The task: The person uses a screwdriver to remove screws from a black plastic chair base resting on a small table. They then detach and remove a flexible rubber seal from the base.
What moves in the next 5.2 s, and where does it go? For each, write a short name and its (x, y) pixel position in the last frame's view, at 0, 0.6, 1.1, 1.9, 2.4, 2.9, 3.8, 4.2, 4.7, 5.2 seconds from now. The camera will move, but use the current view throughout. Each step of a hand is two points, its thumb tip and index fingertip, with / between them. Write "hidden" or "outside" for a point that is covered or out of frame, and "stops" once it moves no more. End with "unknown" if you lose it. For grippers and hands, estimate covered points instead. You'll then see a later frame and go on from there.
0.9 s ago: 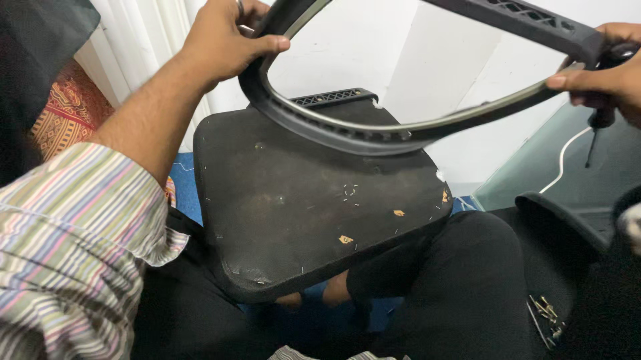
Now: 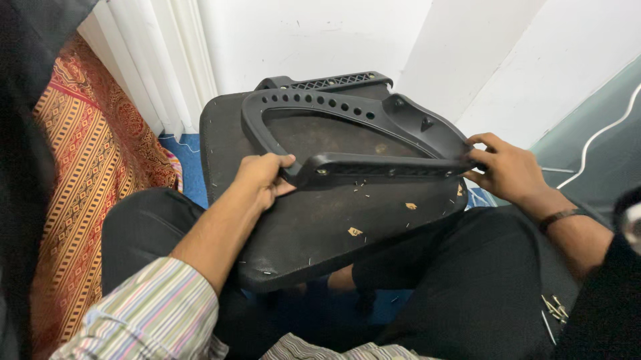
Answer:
black plastic loop armrest: (356, 138) (354, 158) (381, 186) (376, 182) (369, 192) (363, 177) (370, 184) (377, 184) stops
black-handled screwdriver: hidden hidden (436, 146) (382, 106) (282, 101) (227, 155) (226, 171) (231, 174) stops
left hand: (290, 158)/(290, 161) (355, 214)/(354, 226) (315, 146)/(294, 136) (310, 197)/(272, 172) (298, 105)/(293, 128) (261, 147)/(246, 164) (255, 163)/(243, 171) (259, 166)/(246, 177) stops
right hand: (466, 175)/(471, 162) (412, 168)/(439, 182) (427, 161)/(417, 146) (367, 113)/(372, 102) (343, 120)/(348, 94) (414, 255)/(373, 214) (349, 159)/(350, 160) (283, 160)/(281, 165) (276, 169)/(277, 173) (280, 172)/(284, 177)

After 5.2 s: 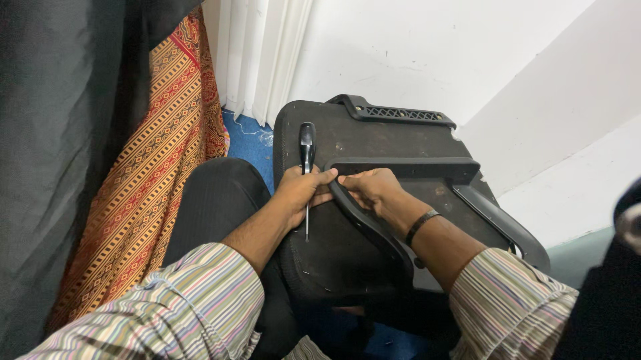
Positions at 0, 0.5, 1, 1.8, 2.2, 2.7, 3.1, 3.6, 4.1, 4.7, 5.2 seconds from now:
black-handled screwdriver: (306, 168) (318, 142) (409, 108) (379, 133) (371, 136) (369, 133) (362, 135) (367, 143) (369, 148) (370, 141) (368, 149)
left hand: (332, 170)/(318, 175) (329, 151)/(322, 164) (351, 189)/(336, 195) (343, 183)/(343, 177) (344, 182)/(344, 178) (340, 178)/(343, 173) (338, 176)/(343, 175) (339, 181)/(344, 185) (335, 179)/(330, 178) (338, 178)/(337, 173) (336, 185)/(343, 195)
right hand: (343, 179)/(345, 184) (360, 141)/(357, 155) (428, 83)/(436, 64) (390, 119)/(402, 90) (378, 124)/(388, 92) (369, 126)/(369, 101) (358, 123)/(362, 106) (370, 134)/(379, 113) (381, 129)/(394, 124) (377, 141)/(374, 124) (373, 149)/(371, 124)

